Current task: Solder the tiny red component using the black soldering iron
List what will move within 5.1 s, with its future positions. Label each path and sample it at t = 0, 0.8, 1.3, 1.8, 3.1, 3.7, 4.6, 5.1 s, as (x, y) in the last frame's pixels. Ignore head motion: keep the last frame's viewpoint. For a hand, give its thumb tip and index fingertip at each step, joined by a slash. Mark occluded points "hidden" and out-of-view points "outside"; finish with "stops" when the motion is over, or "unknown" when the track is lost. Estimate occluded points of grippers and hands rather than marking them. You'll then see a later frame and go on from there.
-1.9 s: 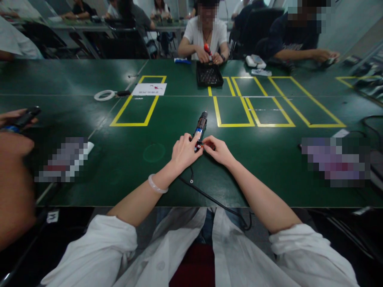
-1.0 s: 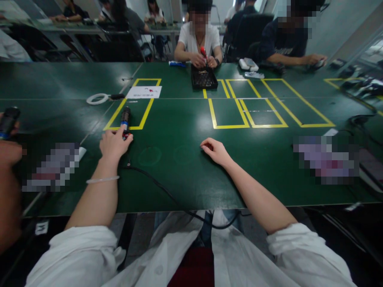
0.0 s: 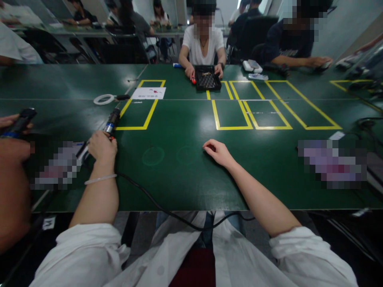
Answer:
tiny red component: hidden (131, 127) (200, 147) (198, 152) (199, 150) stops
left hand: (115, 140)/(107, 136) (133, 131)/(133, 127) (199, 150)/(200, 148) (199, 150)/(197, 146) (200, 153)/(197, 150) (198, 152)/(196, 150) (159, 133)/(156, 128) (118, 140)/(104, 136)
right hand: (205, 148)/(204, 149) (205, 148)/(204, 149) (204, 149)/(202, 149) (200, 154)/(199, 151) (201, 153)/(200, 150) (200, 155)/(199, 151) (200, 151)/(200, 149) (200, 150)/(200, 149)

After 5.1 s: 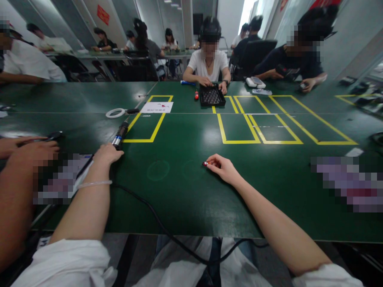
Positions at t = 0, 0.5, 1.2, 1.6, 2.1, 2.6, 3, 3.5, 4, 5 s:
black corded iron-like tool with blue label: (118, 140) (156, 143) (206, 149) (206, 150) (209, 149) (210, 149) (209, 148) (171, 141) (132, 137) (134, 141)
left hand: (125, 152)/(113, 148) (162, 156)/(154, 150) (211, 168)/(205, 151) (211, 167)/(205, 150) (211, 166)/(205, 150) (209, 164)/(205, 148) (206, 163)/(202, 147) (171, 153)/(165, 142) (134, 148)/(127, 142) (190, 148)/(192, 145)
right hand: (207, 166)/(207, 164) (209, 162)/(210, 158) (212, 164)/(215, 162) (211, 164)/(213, 163) (210, 164)/(209, 164) stops

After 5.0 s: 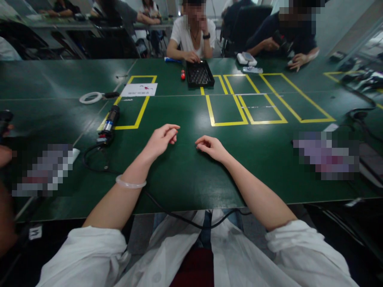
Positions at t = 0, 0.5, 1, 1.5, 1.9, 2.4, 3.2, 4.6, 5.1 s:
left hand: (175, 131)/(178, 129) (194, 140)/(195, 145) (197, 146)/(196, 148) (198, 148)/(196, 148) (198, 148)/(195, 146) (198, 150)/(196, 145) (197, 149)/(194, 145) (170, 130)/(171, 129) (112, 122)/(113, 118)

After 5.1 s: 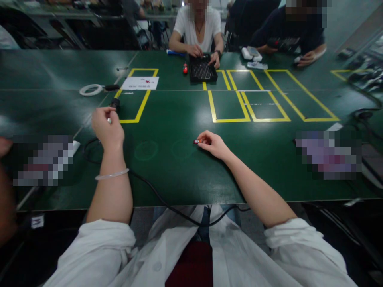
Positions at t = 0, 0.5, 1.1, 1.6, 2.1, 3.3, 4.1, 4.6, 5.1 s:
black corded iron-like tool with blue label: (111, 118) (111, 118) (110, 117) (163, 119) (190, 128) (190, 126) (135, 116) (101, 118) (98, 118)
tiny red component: (196, 142) (196, 142) (197, 141) (196, 142) (198, 141) (192, 140) hidden hidden (102, 132)
left hand: (112, 114)/(113, 111) (90, 119)/(90, 114) (126, 135)/(111, 130) (171, 139)/(163, 128) (194, 149)/(190, 136) (194, 143)/(189, 128) (142, 129)/(130, 121) (108, 132)/(98, 128) (132, 130)/(121, 126)

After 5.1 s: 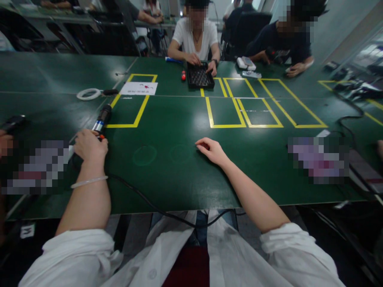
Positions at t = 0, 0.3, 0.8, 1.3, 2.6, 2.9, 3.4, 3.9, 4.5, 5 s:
tiny red component: (102, 137) (99, 136) (142, 126) (195, 147) stops
left hand: (132, 135)/(120, 131) (110, 137)/(101, 134) (144, 130)/(143, 123) (197, 148)/(194, 145) (194, 149)/(192, 145) (194, 149)/(192, 146) (194, 149)/(192, 146) (194, 149)/(193, 145) (194, 148)/(193, 145) (192, 146)/(191, 143)

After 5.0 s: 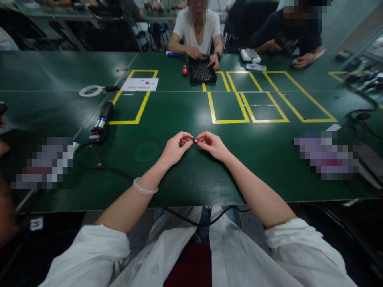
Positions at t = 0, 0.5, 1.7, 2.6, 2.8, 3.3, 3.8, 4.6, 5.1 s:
black corded iron-like tool with blue label: (102, 122) (102, 122) (102, 122) (183, 124) (192, 126) (195, 130) (197, 129) (193, 129) (148, 119)
left hand: (193, 142)/(193, 139) (142, 125)/(138, 118) (107, 140)/(96, 132) (184, 144)/(178, 131) (190, 147)/(187, 133) (192, 151)/(191, 136) (194, 148)/(191, 131) (193, 146)/(189, 130) (152, 131)/(142, 121)

